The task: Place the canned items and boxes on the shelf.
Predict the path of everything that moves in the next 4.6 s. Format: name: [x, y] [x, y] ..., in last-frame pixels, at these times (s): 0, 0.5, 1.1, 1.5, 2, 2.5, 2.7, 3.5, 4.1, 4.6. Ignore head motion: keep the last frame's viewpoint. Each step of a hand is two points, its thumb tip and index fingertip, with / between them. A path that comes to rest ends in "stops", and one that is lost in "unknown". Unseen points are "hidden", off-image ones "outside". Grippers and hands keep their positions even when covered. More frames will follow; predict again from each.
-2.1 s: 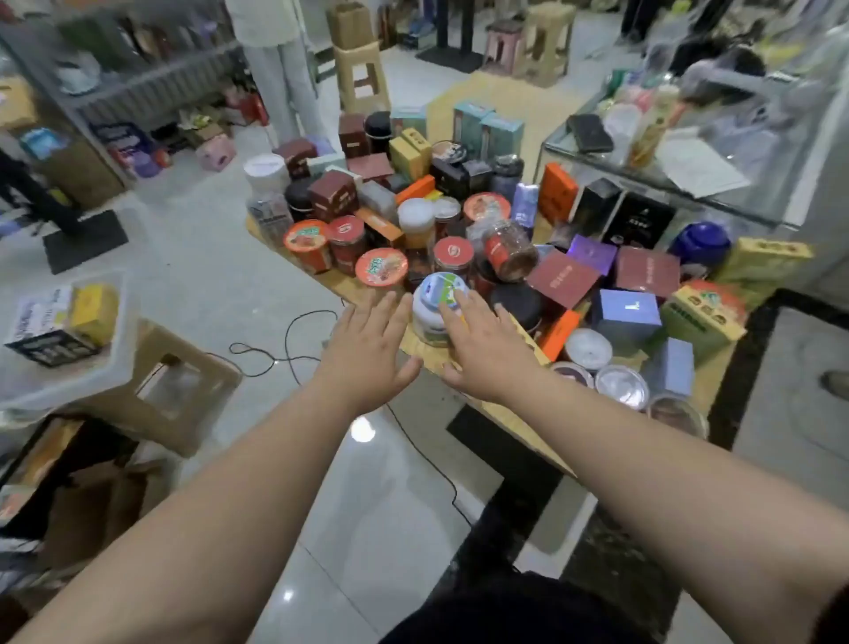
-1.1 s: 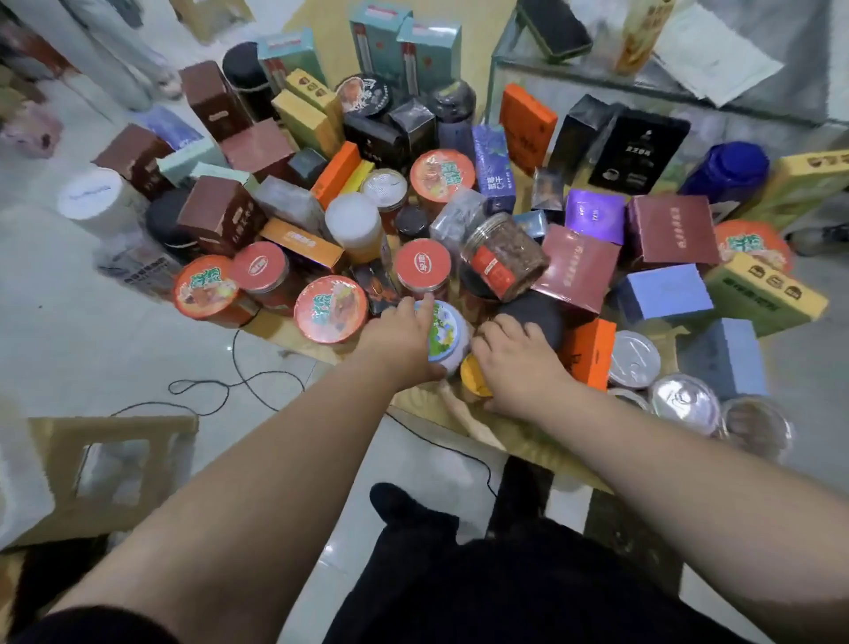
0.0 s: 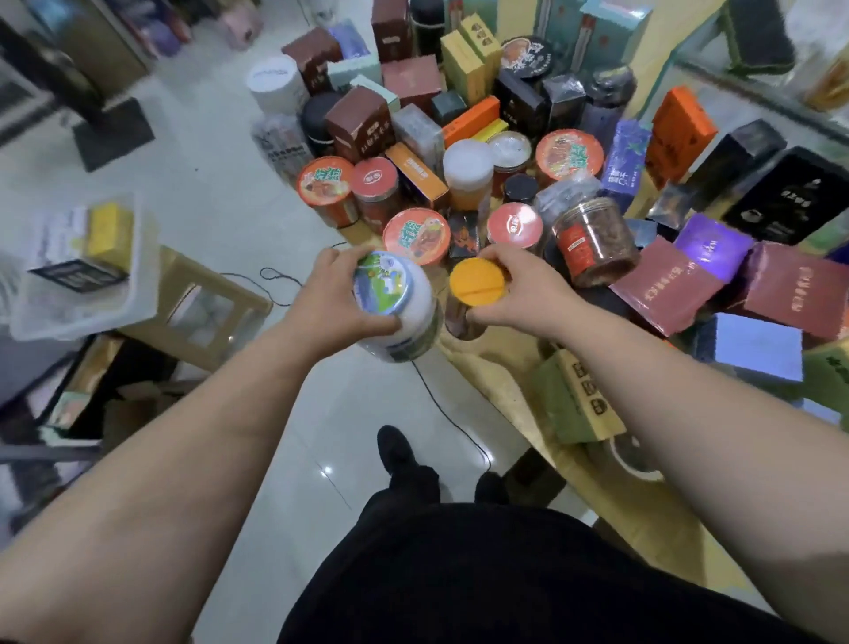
white milk powder jar with blue lid: [395, 308] [175, 424] hidden hidden hidden hidden hidden hidden hidden hidden
red porridge can with yellow lid: [472, 297] [254, 370] outside hidden hidden hidden hidden hidden hidden hidden
left hand: [398, 320]/[372, 247] [105, 463]/[67, 394] unknown
right hand: [468, 315]/[474, 264] [225, 340]/[228, 332] unknown

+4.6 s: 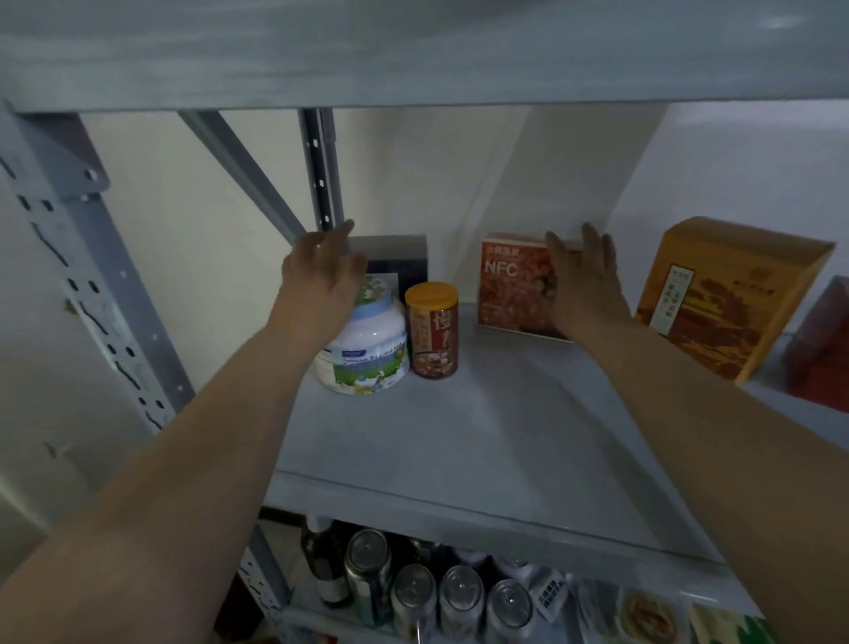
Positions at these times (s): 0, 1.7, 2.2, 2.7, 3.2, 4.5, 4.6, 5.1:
white milk powder jar with blue lid: [362, 344] [362, 344] [362, 344] [362, 344] [362, 344] [363, 320] [363, 321] [361, 345]
red NFC juice box: [525, 287] [488, 282] stops
tall orange-yellow box: [728, 300] [728, 300] [704, 298] [628, 281] [598, 275] stops
left hand: [349, 274]/[345, 243] [393, 249]/[385, 214] [497, 312]/[481, 267] [559, 349]/[544, 288] [548, 350]/[535, 286] [381, 351]/[324, 281] [382, 353]/[325, 284] [557, 453]/[554, 356]
right hand: [549, 287]/[555, 229] [537, 284]/[541, 213] [649, 316]/[681, 227] [620, 290]/[626, 222] [586, 285]/[589, 220] [419, 346]/[463, 282] [421, 349]/[465, 282] [556, 445]/[607, 356]

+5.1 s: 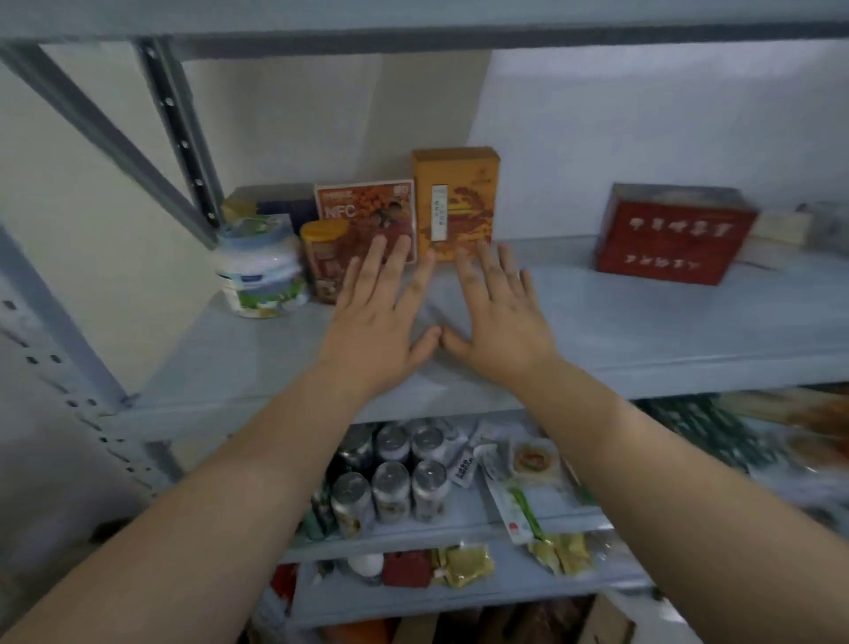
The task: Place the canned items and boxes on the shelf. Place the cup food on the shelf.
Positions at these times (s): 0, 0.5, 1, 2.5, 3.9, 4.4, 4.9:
left hand: [436, 326]/[423, 255] outside unknown
right hand: [436, 322]/[463, 252] outside unknown

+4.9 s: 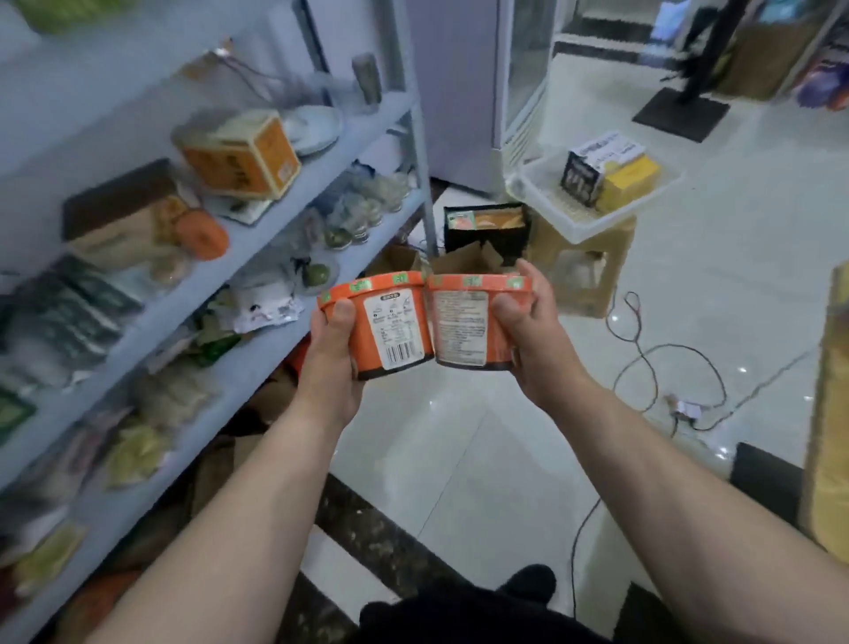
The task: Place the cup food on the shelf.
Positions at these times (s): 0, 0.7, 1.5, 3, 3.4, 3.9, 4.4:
orange instant food cup: [379, 324] outside outside outside outside outside outside
orange instant food cup: [478, 320] outside outside outside outside outside outside
left hand: [362, 293]/[359, 296] outside outside outside outside outside outside
right hand: [485, 299]/[506, 269] outside outside outside outside outside outside

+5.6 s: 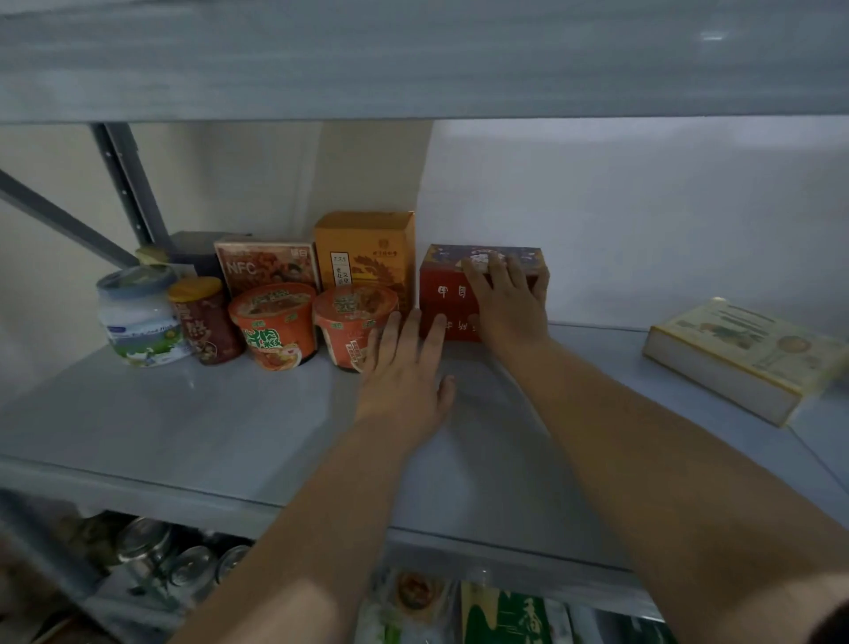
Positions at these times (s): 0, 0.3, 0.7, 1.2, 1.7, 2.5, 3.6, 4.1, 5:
dark red box with white lettering: [475, 292] [476, 293] [477, 293] [480, 297] [529, 264] [478, 295] [459, 292] [459, 292] hidden
left hand: [448, 372]/[435, 313] [451, 375]/[439, 312] [456, 381]/[445, 317] [454, 388]/[444, 330] [458, 388]/[443, 360] [419, 375]/[407, 333] [604, 389]/[623, 312] outside unknown
right hand: [479, 304]/[470, 254] [482, 304]/[474, 252] [493, 310]/[517, 257] [477, 298]/[491, 247] [537, 246]/[578, 253] [477, 302]/[481, 259] [643, 382]/[665, 307] outside unknown

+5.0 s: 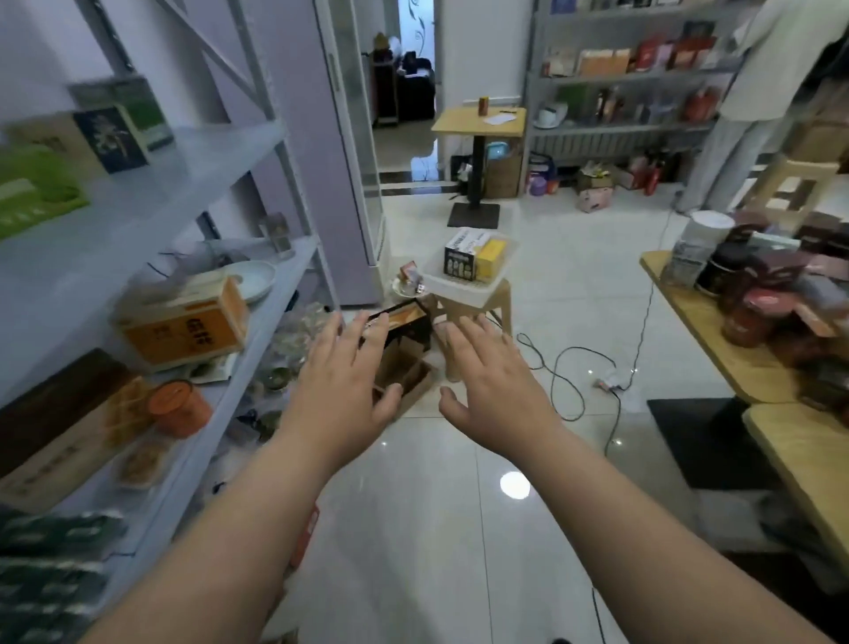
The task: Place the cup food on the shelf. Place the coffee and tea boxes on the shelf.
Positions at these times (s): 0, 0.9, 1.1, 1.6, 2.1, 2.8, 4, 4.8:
clear black coffee box: [687, 263] [687, 263] [687, 263] [687, 263] [687, 263] [690, 254] [471, 248] outside
brown ginger tea box: hidden [766, 278] [766, 278] [766, 278] [766, 278] [765, 275] [496, 230] [78, 634]
left hand: [398, 382]/[379, 315] [778, 333]/[771, 292] [749, 309]/[755, 268] [688, 256]/[702, 230] [691, 249]/[702, 229] [686, 244]/[690, 234] [444, 214]/[443, 217] outside
right hand: [447, 392]/[454, 331] [794, 362]/[812, 325] [779, 336]/[799, 303] [730, 288]/[744, 262] [791, 263]/[777, 231] [785, 273]/[771, 248] [484, 181]/[474, 185] outside

